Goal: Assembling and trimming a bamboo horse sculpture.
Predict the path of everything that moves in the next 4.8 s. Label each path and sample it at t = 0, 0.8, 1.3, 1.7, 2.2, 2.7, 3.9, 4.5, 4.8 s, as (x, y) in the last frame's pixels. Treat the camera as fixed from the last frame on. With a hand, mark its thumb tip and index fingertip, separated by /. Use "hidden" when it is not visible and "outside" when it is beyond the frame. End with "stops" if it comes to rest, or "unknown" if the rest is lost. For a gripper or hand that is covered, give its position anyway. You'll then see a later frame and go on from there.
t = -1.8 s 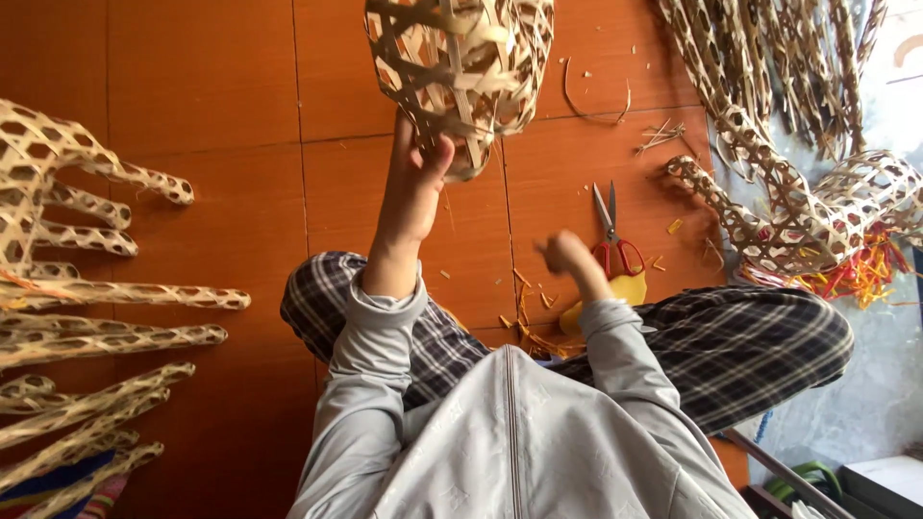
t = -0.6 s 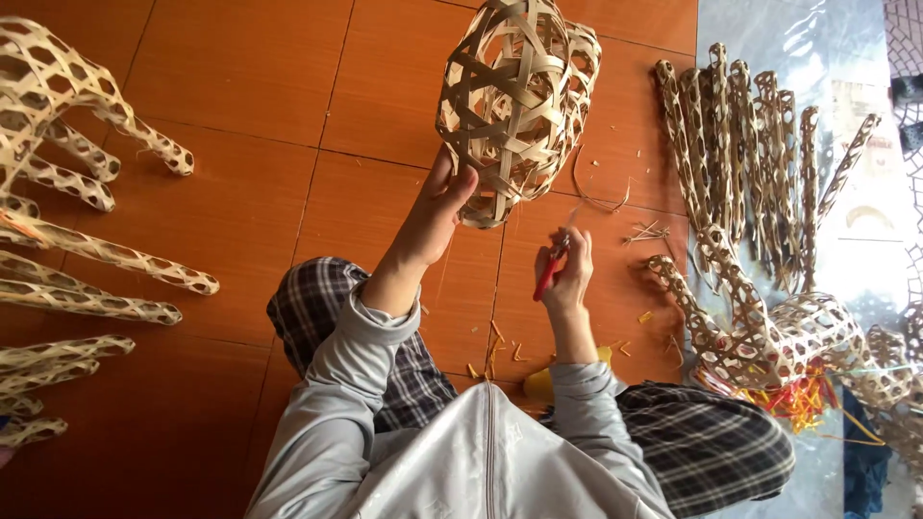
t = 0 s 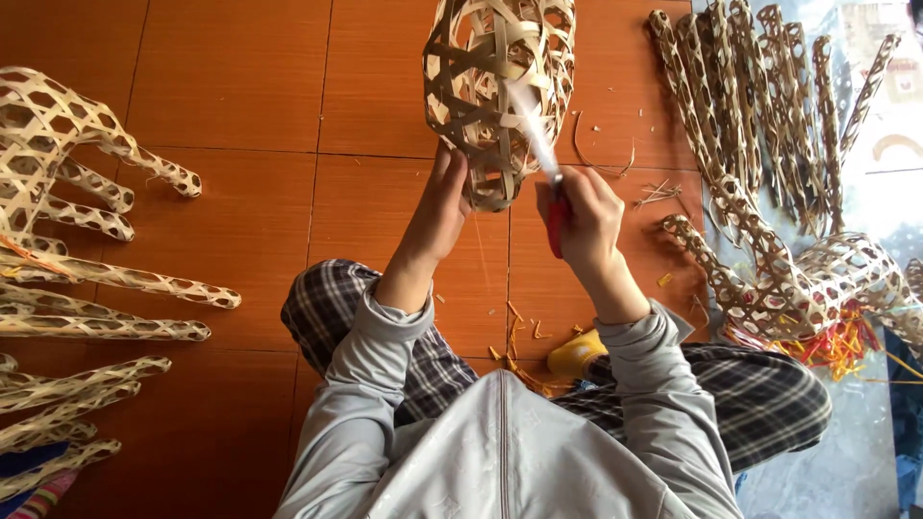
woven bamboo horse: (500, 87) (535, 122) (512, 126) (503, 123) (513, 129) (516, 133) (423, 105) (386, 106) (408, 104)
red-handled scissors: (554, 180) (542, 295) (536, 302) (536, 286) (549, 279) (570, 268) (545, 263) (485, 246) (460, 229)
left hand: (458, 152)/(470, 114) (498, 190)/(504, 129) (482, 174)/(485, 116) (480, 181)/(482, 131) (491, 202)/(491, 146) (500, 196)/(493, 142) (400, 142)/(399, 109) (372, 150)/(382, 131) (402, 159)/(397, 134)
right hand: (541, 187)/(555, 175) (529, 324)/(546, 305) (521, 316)/(546, 312) (534, 303)/(544, 281) (501, 230)/(530, 195) (486, 218)/(524, 193) (542, 264)/(551, 254) (475, 260)/(469, 258) (476, 238)/(436, 243)

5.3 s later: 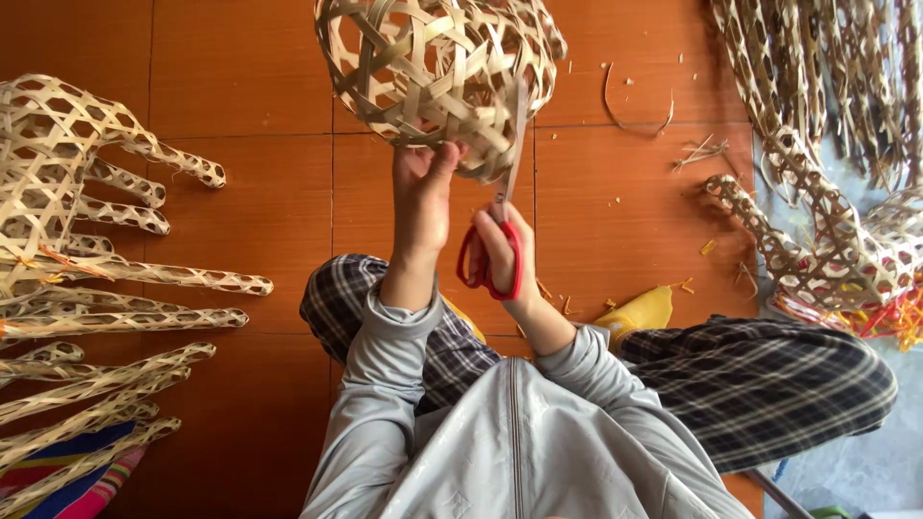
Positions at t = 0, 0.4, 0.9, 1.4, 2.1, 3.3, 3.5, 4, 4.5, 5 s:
woven bamboo horse: (440, 72) (488, 66) (482, 67) (483, 72) (505, 87) (564, 107) (522, 124) (446, 92) (480, 119) (579, 123)
red-handled scissors: (500, 209) (530, 164) (534, 154) (554, 180) (549, 253) (567, 282) stops
left hand: (443, 150)/(438, 115) (441, 167)/(441, 108) (440, 167)/(443, 128) (387, 161)/(407, 121) (477, 205)/(472, 132) (470, 174)/(487, 137) (460, 173)/(452, 133) (451, 163)/(426, 139) (458, 189)/(424, 147) (504, 182)/(493, 147)
right hand: (483, 215)/(475, 227) (522, 180)/(537, 151) (532, 153)/(540, 138) (534, 185)/(540, 178) (544, 257)/(537, 269) (534, 218)/(538, 168) (477, 215)/(475, 187) (450, 242)/(447, 227) (606, 178)/(645, 159) (584, 178)/(565, 172)

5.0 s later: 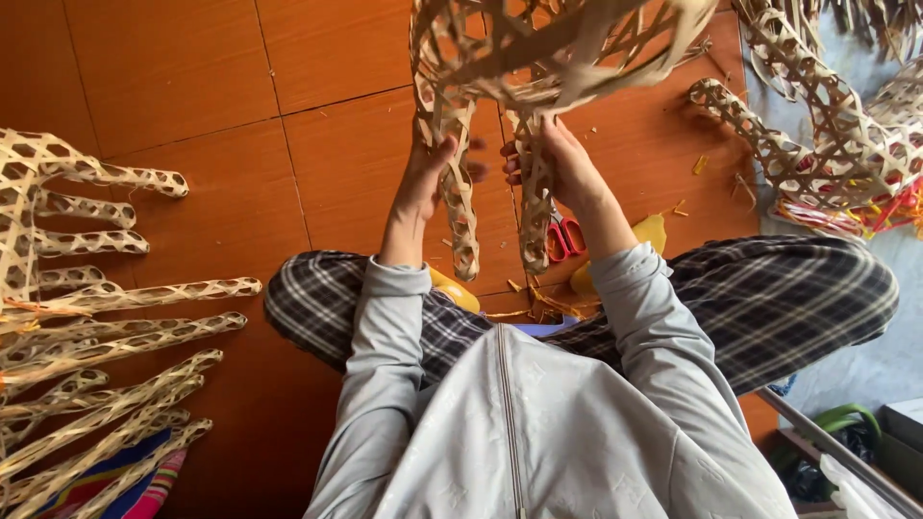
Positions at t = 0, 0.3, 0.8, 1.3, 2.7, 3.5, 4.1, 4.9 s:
woven bamboo horse: (526, 50) (545, 77) (506, 73) (389, 128) (440, 107) (354, 85) (187, 208) (388, 84)
long woven bamboo tube: hidden hidden hidden hidden hidden (681, 18) (593, 201) (476, 275)
left hand: (451, 142)/(438, 98) (458, 150)/(424, 81) (449, 128)/(395, 67) (410, 217)/(402, 192) (432, 181)/(414, 160) (355, 172)/(321, 150) (324, 179)/(284, 167) (386, 160)/(342, 142)
right hand: (544, 116)/(524, 111) (566, 100)/(541, 125) (558, 97)/(542, 101) (558, 67)/(596, 15) (728, 41)/(764, 35) outside (460, 158)/(471, 152) (424, 204)/(415, 173)

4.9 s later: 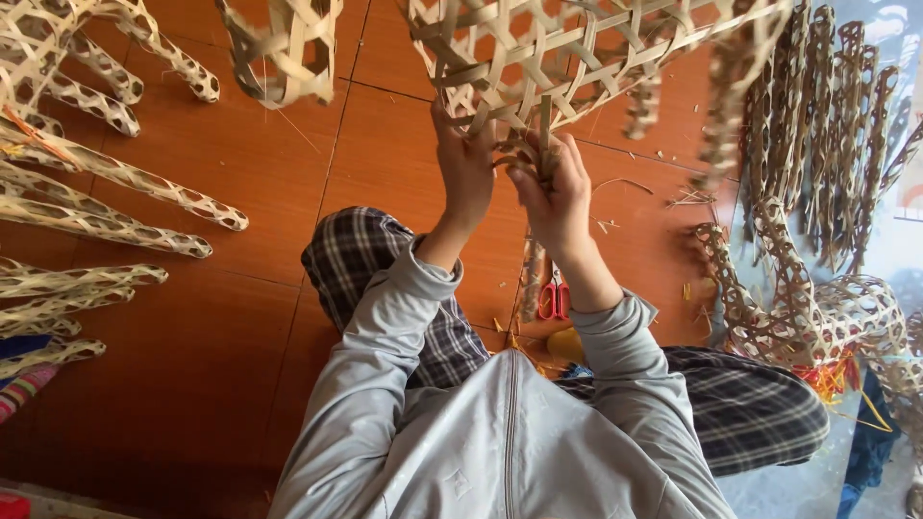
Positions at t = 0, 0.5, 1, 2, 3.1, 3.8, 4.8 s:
woven bamboo horse: (534, 50) (452, 56) (439, 46) (482, 68) (482, 70) (470, 72) (470, 67)
long woven bamboo tube: (534, 252) (521, 259) (554, 255) (571, 245) (536, 142) (538, 154) (542, 253)
left hand: (492, 116)/(458, 82) (482, 113)/(447, 86) (453, 112)/(401, 65) (488, 131)/(449, 93) (474, 128)/(444, 79) (489, 137)/(437, 93) (496, 130)/(447, 84)
right hand: (516, 167)/(527, 133) (494, 158)/(504, 134) (501, 159)/(506, 144) (531, 165)/(538, 138) (530, 145)/(541, 134) (537, 166)/(542, 150) (523, 133)/(521, 146)

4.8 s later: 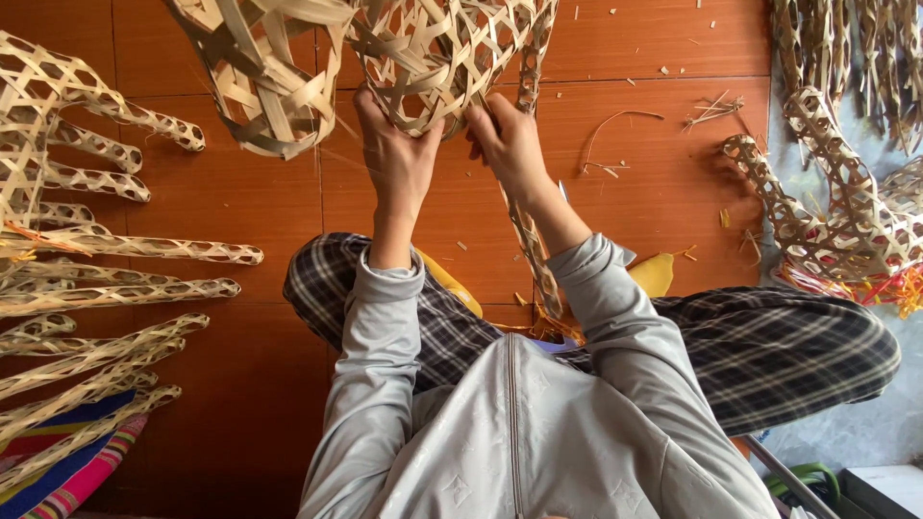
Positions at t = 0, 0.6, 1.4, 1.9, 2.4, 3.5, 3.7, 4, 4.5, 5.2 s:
woven bamboo horse: (397, 55) (418, 72) (326, 100) (264, 119) (412, 94) (373, 124) (315, 153) (279, 157) (678, 157) (623, 153)
long woven bamboo tube: (524, 231) (513, 232) (565, 211) (604, 196) (500, 124) (505, 188) (509, 185) (507, 181) (535, 220) (533, 243)
left hand: (444, 113)/(379, 81) (443, 120)/(398, 82) unknown

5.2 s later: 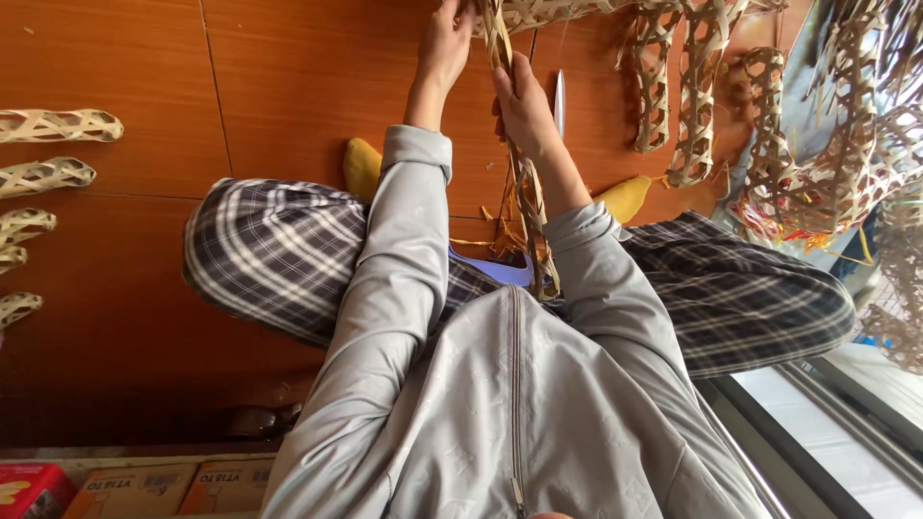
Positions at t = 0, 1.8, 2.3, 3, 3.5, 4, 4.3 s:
woven bamboo horse: (635, 22) hidden hidden outside stops
orange plastic string: hidden (546, 144) (529, 162) (559, 120) (577, 121) (593, 50) (644, 84)
left hand: (471, 3)/outside (483, 27)/(481, 49) unknown
right hand: (496, 69)/(496, 62) (508, 162)/(537, 114) (548, 164)/(547, 157) (562, 117)/(559, 121) (613, 105)/(609, 114) (591, 96)/(593, 79) (706, 58)/(692, 56)

